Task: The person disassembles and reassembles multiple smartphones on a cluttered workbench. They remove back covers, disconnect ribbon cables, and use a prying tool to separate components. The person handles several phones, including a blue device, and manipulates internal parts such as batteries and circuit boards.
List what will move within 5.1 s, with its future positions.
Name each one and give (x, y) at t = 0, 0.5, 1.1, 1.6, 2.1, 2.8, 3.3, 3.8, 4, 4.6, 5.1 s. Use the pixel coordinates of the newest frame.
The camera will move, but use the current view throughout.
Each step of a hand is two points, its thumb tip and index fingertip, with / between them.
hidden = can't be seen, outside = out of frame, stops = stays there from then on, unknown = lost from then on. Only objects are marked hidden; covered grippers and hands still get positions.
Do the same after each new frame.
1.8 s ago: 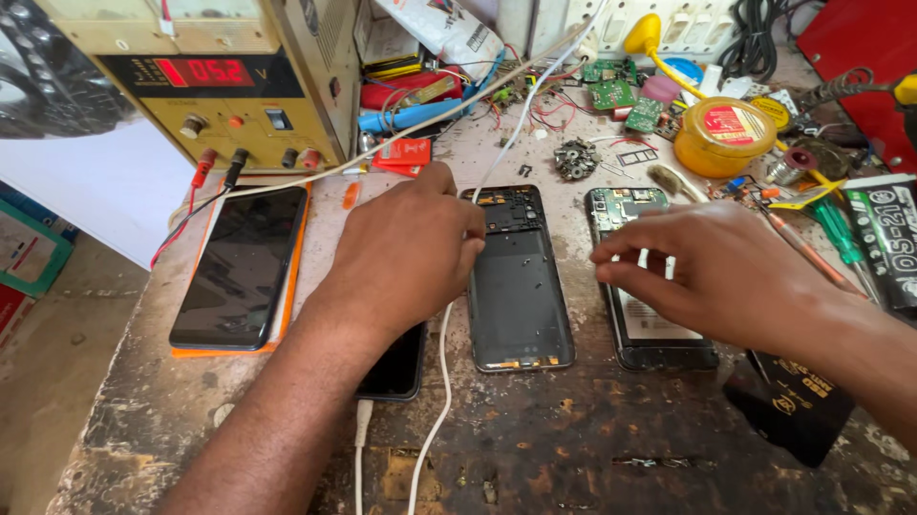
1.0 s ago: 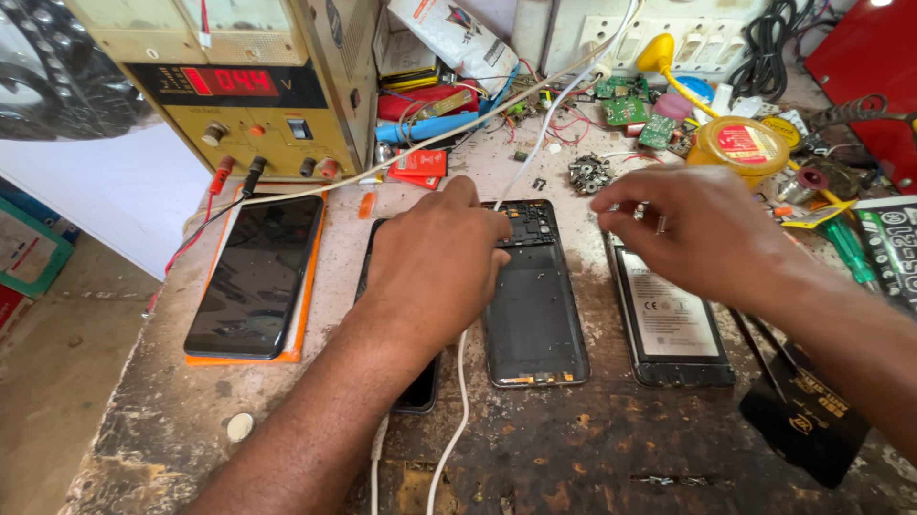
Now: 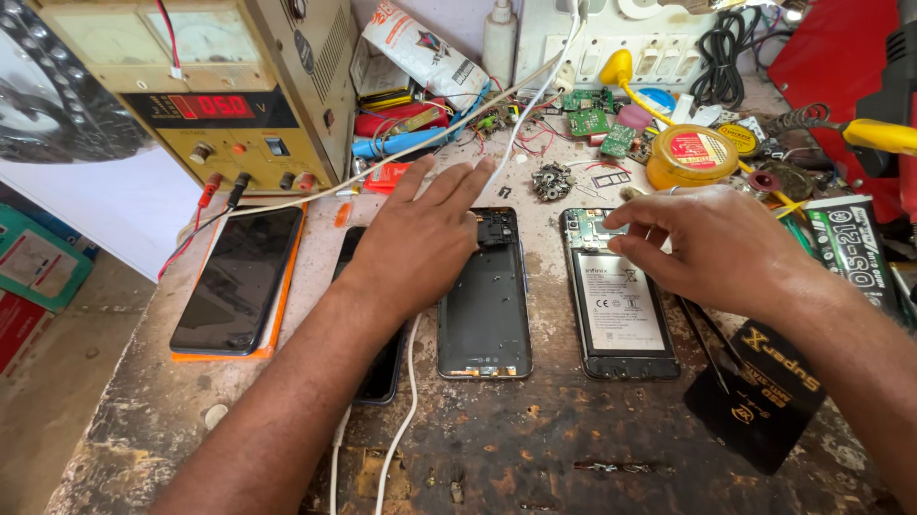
black phone back cover: (483, 295) (483, 295) (483, 295) (483, 295) (483, 295) (483, 295) (483, 295) (483, 295) (483, 295) (493, 293) (512, 303)
black motherboard cover plate: (490, 229) (491, 192) (557, 220) (620, 213) (600, 224) stops
left hand: (464, 239)/(456, 226) (462, 199)/(460, 190) (535, 252)/(533, 245) (529, 255)/(535, 234) (522, 253)/(524, 238) (531, 270)/(535, 258) (532, 272)/(536, 260) (468, 243)/(476, 218) (442, 242)/(456, 216) (430, 262)/(455, 218) (466, 274)/(477, 224)
right hand: (610, 247)/(612, 222) (601, 240)/(610, 218) (594, 228)/(578, 208) (636, 198)/(617, 188) (614, 210)/(606, 194) (610, 239)/(583, 230) (625, 252)/(580, 224) (643, 241)/(658, 214) (671, 286)/(681, 272) (585, 307)/(629, 259) (732, 234)/(738, 221)

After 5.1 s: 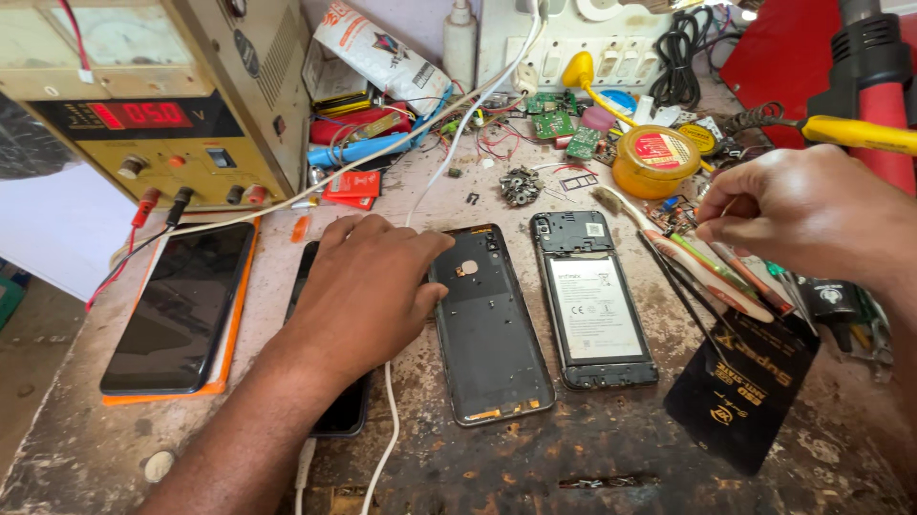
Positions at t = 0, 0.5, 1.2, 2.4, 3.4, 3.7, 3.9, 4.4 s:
opened Infinix phone body with white battery: (592, 298) (592, 298) (592, 298) (595, 297) (612, 278) (611, 279) (610, 275) (530, 295)
black phone back cover: (489, 322) (492, 327) (492, 327) (492, 327) (492, 327) (495, 336) (486, 368) (486, 368)
black motherboard cover plate: (573, 233) (573, 233) (573, 233) (573, 233) (559, 227) (560, 225) (561, 220) (495, 210)
small black bottom speaker cover: (610, 375) (610, 375) (610, 375) (610, 375) (667, 348) (662, 357) (660, 351) (559, 409)
small light-green screwdriver: (693, 250) (685, 244) (586, 233) (614, 271) (633, 250) (638, 243) (634, 237) (598, 248)
left hand: (438, 294)/(447, 240) (444, 282)/(453, 242) (440, 280)/(457, 265) (454, 279)/(465, 261) (441, 361)/(440, 229) (440, 378)/(446, 237) (464, 346)/(457, 217) (527, 272)/(523, 234)
right hand: (704, 238)/(708, 225) (704, 261)/(690, 227) (588, 232)/(609, 169) (566, 329)/(604, 220) (594, 322)/(628, 226) (608, 272)/(629, 224) (608, 257)/(627, 228) (559, 275)/(552, 219)

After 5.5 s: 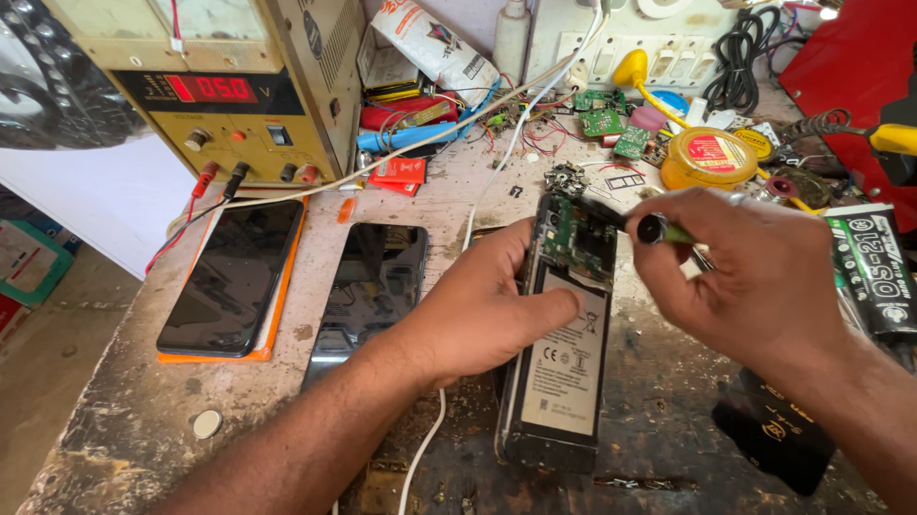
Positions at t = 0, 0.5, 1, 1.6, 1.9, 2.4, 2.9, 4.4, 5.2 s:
opened Infinix phone body with white battery: (562, 332) (490, 223) (483, 197) (526, 213) (521, 213) (445, 156) (469, 173) (544, 207) (617, 216)
black motherboard cover plate: (595, 237) (577, 284) (522, 327) stops
small black bottom speaker cover: (549, 452) (529, 327) (533, 294) (539, 317) (534, 316) (574, 242) (551, 345) stops
small light-green screwdriver: (679, 239) (617, 247) (643, 251) (622, 308) (616, 307) (637, 247) (614, 241) (591, 274) (664, 327)
left hand: (577, 304)/(591, 271) (483, 184)/(479, 155) (476, 168)/(461, 140) (527, 222)/(519, 186) (517, 223)/(508, 187) (449, 172)/(431, 127) (457, 161)/(459, 143) (496, 213)/(584, 198) (571, 279)/(586, 246)
right hand: (639, 238)/(642, 204) (582, 256)/(580, 272) (578, 281)/(585, 237) (561, 362)/(554, 288) (572, 347)/(553, 289) (589, 272)/(587, 253) (610, 253)/(614, 231) (584, 298)/(598, 277) (679, 178)/(683, 134)

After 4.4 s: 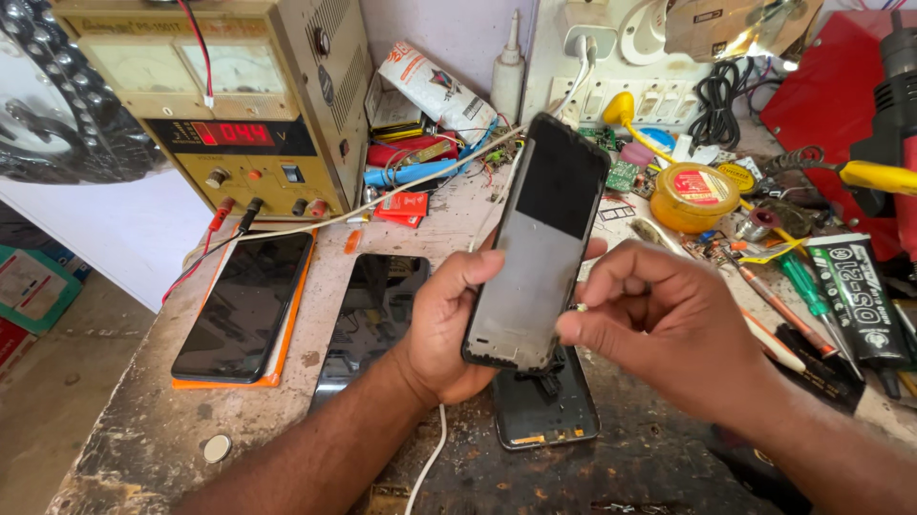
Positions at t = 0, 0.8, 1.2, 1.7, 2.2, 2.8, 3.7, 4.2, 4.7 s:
opened Infinix phone body with white battery: (536, 243) (605, 250) (607, 220) (583, 236) (547, 205) (561, 206) (577, 275) (533, 336) (524, 345)
small light-green screwdriver: (585, 305) (652, 365) stops
left hand: (491, 250)/(573, 234) (564, 310)/(578, 279) (572, 295)/(583, 261) (577, 310)/(587, 279) (561, 288)/(559, 260) (566, 295)/(558, 235) (518, 261)/(511, 251) (450, 287)/(455, 262) (436, 264)/(430, 229)
right hand: (576, 328)/(590, 308) (660, 216)/(662, 176) (643, 226)/(631, 202) (615, 248)/(589, 240) (599, 289)/(575, 260) (616, 247)/(584, 247) (596, 275)/(575, 250) (537, 337)/(535, 302) (548, 432)/(556, 281)

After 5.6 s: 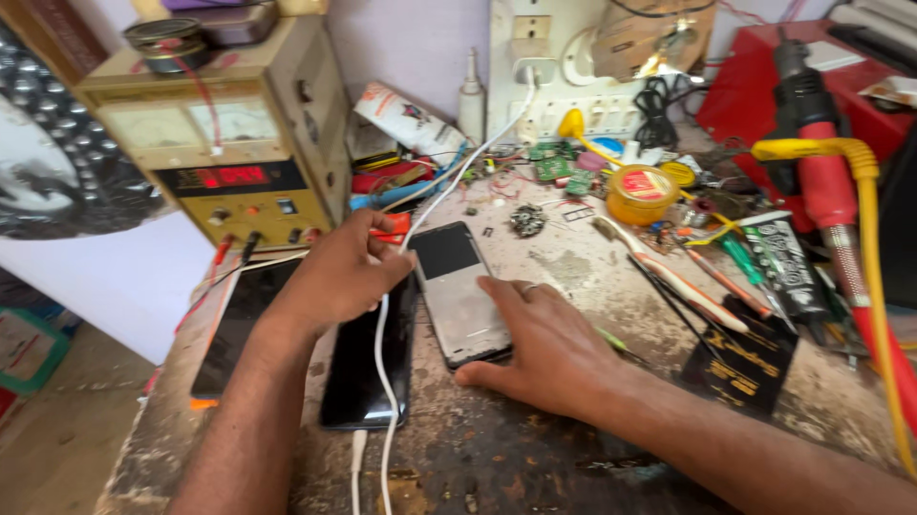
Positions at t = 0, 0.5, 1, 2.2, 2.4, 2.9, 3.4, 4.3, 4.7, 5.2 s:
opened Infinix phone body with white battery: (461, 293) (471, 290) (478, 288) (459, 293) (456, 296) (460, 302) (480, 314) stops
small light-green screwdriver: (613, 342) (613, 342) (613, 342) (613, 342) (613, 342) hidden hidden (662, 258) hidden hidden
blue Samsung phone: (244, 326) (244, 326) (244, 326) (244, 326) (244, 326) (244, 326) (254, 317) (499, 225) (495, 222) (472, 208)
left hand: (402, 264)/(390, 242) (416, 279)/(415, 233) (422, 273)/(414, 230) (399, 257)/(401, 246) (399, 258)/(411, 237) (293, 339)/(230, 337) (268, 350)/(206, 356) (480, 215)/(496, 211) (477, 214)/(498, 212) (463, 205)/(482, 198)
right hand: (460, 378)/(483, 268) (470, 368)/(487, 278) (478, 362)/(487, 288) (471, 370)/(498, 319) (473, 369)/(501, 316) (477, 370)/(489, 312) (489, 360)/(498, 300) (646, 283)/(657, 264) (585, 243)/(593, 237) (600, 245)/(600, 236)

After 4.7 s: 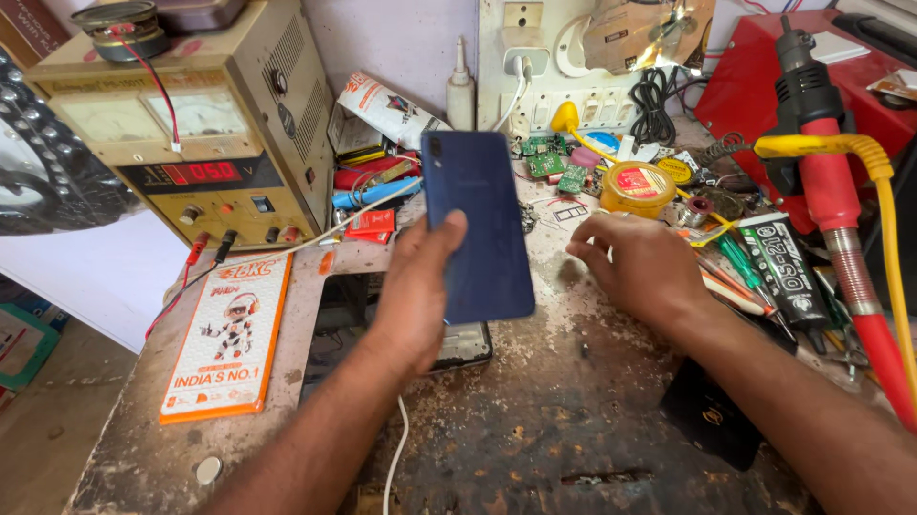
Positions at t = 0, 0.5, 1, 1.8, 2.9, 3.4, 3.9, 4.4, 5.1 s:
blue Samsung phone: (477, 226) (452, 211) (532, 307) (568, 339) (579, 364) stops
left hand: (456, 219)/(480, 216) (441, 209)/(462, 202) (523, 299)/(525, 282) (560, 336)/(541, 287) (551, 337)/(526, 305) (496, 264)/(496, 258) (466, 244)/(467, 241) (478, 255)/(478, 253) (511, 298)/(434, 253)
right hand: (573, 248)/(582, 241) (590, 249)/(590, 240) (586, 231)/(586, 231) (595, 229)/(590, 239) (602, 243)/(586, 241) (567, 289)/(567, 277) (561, 282)/(571, 277) (598, 247)/(592, 244) (636, 208)/(633, 203)

